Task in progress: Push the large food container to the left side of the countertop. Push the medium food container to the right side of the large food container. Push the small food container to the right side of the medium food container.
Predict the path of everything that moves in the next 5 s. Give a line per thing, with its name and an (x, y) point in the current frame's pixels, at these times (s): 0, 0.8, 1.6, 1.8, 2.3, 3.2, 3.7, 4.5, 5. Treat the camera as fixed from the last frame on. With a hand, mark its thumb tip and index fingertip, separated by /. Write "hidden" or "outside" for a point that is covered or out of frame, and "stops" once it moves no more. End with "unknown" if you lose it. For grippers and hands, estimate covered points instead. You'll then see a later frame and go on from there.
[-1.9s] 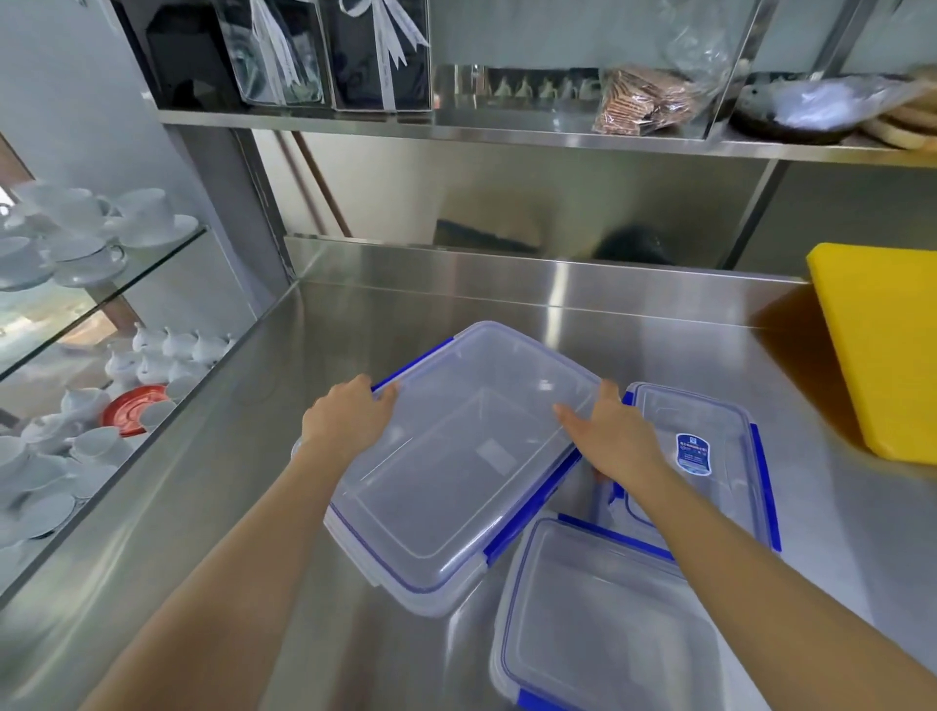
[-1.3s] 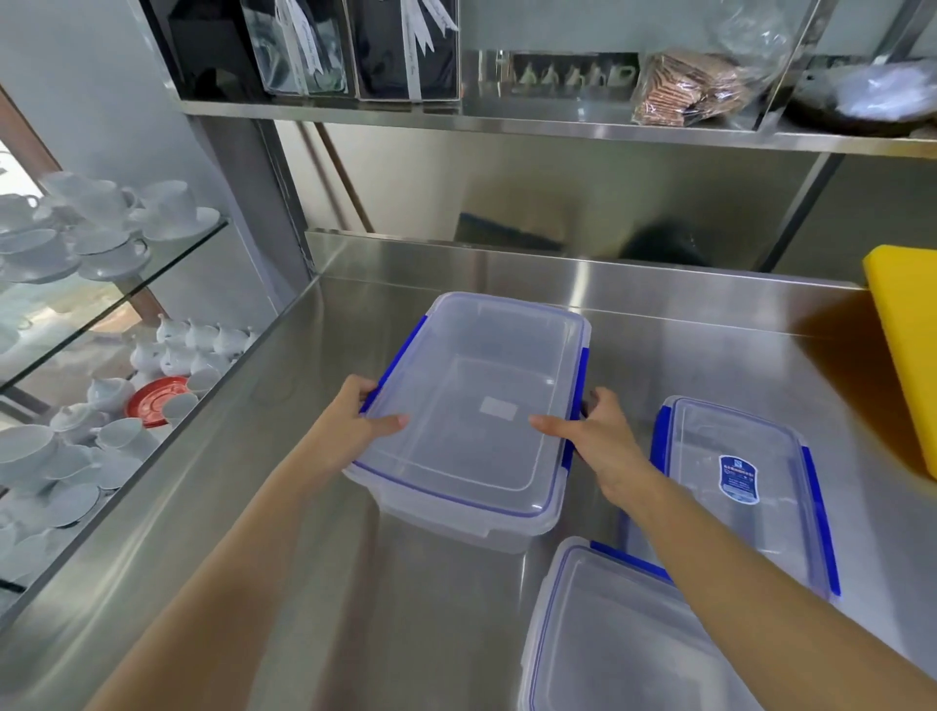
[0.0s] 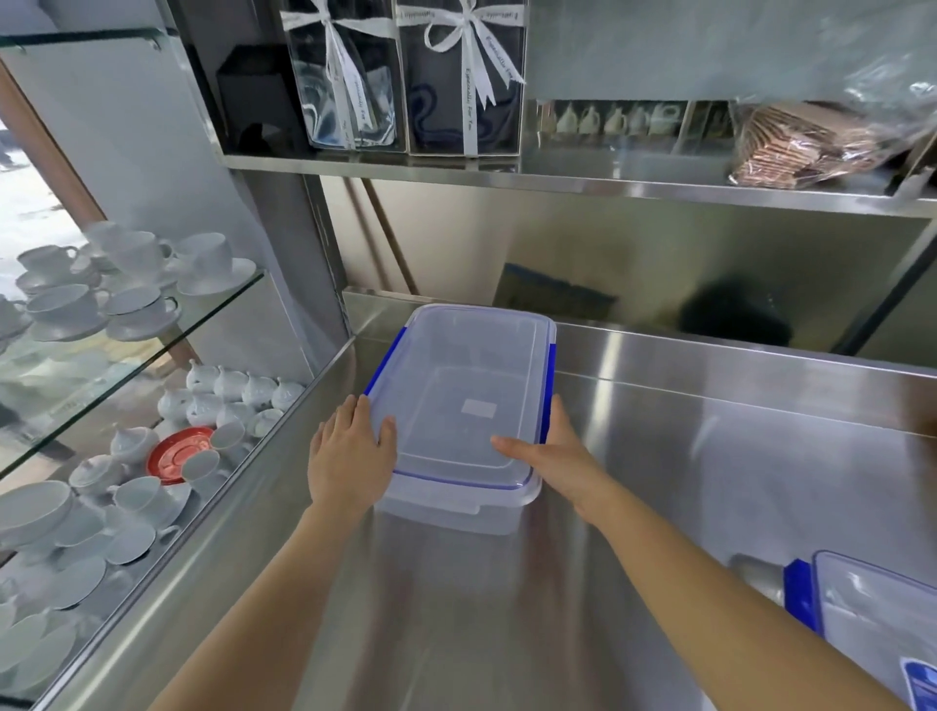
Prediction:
large clear food container with blue clips: (461, 406) (442, 403) stops
clear food container with blue label: (886, 638) (886, 638) (714, 551) (672, 513) (641, 429) (638, 412) stops
small plain clear container with blue clips: outside outside outside outside outside outside outside (758, 692) (779, 625)
left hand: (387, 417)/(362, 394) (847, 641)/(747, 550) (692, 550)/(653, 535) (646, 512)/(616, 501) (670, 493)/(611, 423) (675, 512)/(629, 457) outside outside outside/(797, 625)
right hand: (487, 434)/(521, 390) outside (783, 564)/(828, 551) (741, 518)/(769, 511) (690, 426)/(701, 425) (728, 467)/(758, 451) outside outside outside

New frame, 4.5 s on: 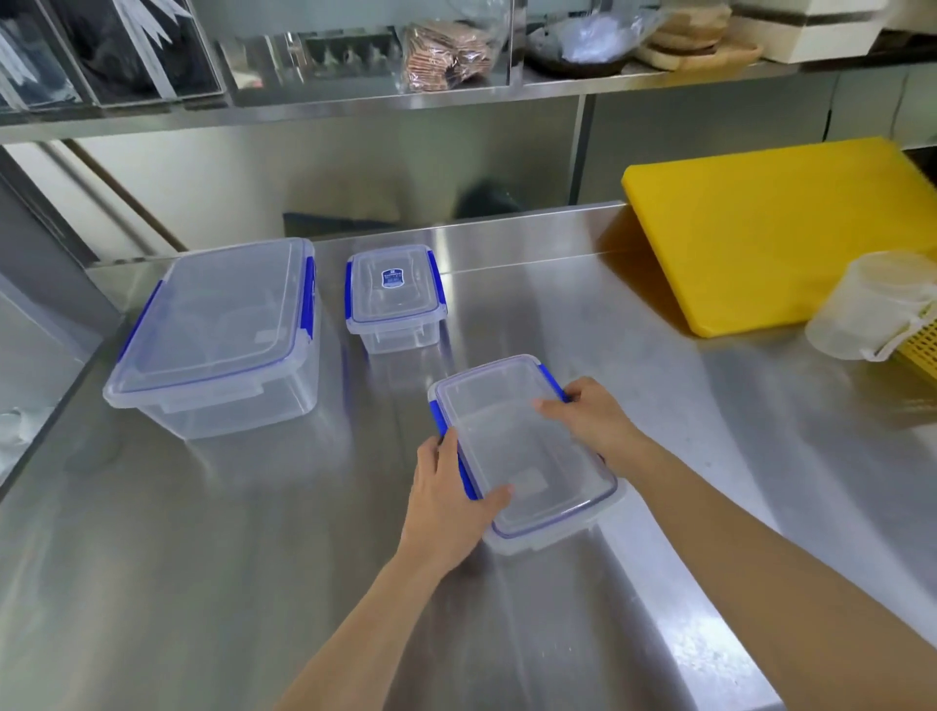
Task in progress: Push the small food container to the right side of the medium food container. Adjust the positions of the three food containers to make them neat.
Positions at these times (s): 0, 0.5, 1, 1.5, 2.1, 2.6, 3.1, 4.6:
clear food container with blue label: (394, 292) (394, 292) (394, 292) (394, 292) (394, 292) (394, 292) (394, 292) (439, 283)
small plain clear container with blue clips: (523, 449) (528, 401) (520, 329) (509, 290) (508, 285) (525, 282) (576, 271) (579, 265)
left hand: (518, 484)/(469, 420) (534, 457)/(476, 368) (510, 339)/(491, 372) (502, 302)/(481, 279) (506, 301)/(482, 278) (511, 291)/(503, 285) (564, 280)/(549, 277) (393, 259)/(370, 257)
right hand: (532, 404)/(550, 402) (551, 414)/(554, 366) (540, 318)/(564, 300) (534, 276)/(552, 264) (533, 273)/(552, 263) (559, 271)/(566, 273) (611, 264)/(619, 276) (465, 266)/(482, 254)

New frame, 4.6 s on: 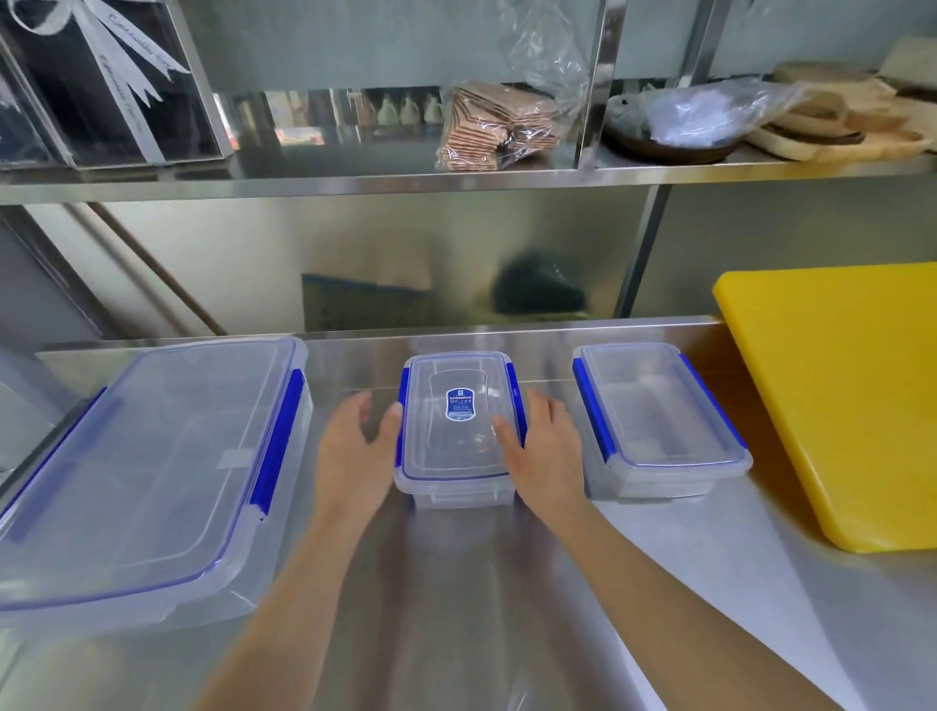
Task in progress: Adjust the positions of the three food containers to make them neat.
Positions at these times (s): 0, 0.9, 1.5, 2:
large clear food container with blue clips: (154, 472) (218, 464) (233, 461) (228, 462)
left hand: (395, 404)/(368, 388) (113, 465)/(72, 463) (126, 463)/(87, 458) (127, 462)/(79, 463)
right hand: (496, 413)/(522, 391) (225, 498)/(261, 480) (247, 494)/(283, 480) (254, 483)/(304, 460)

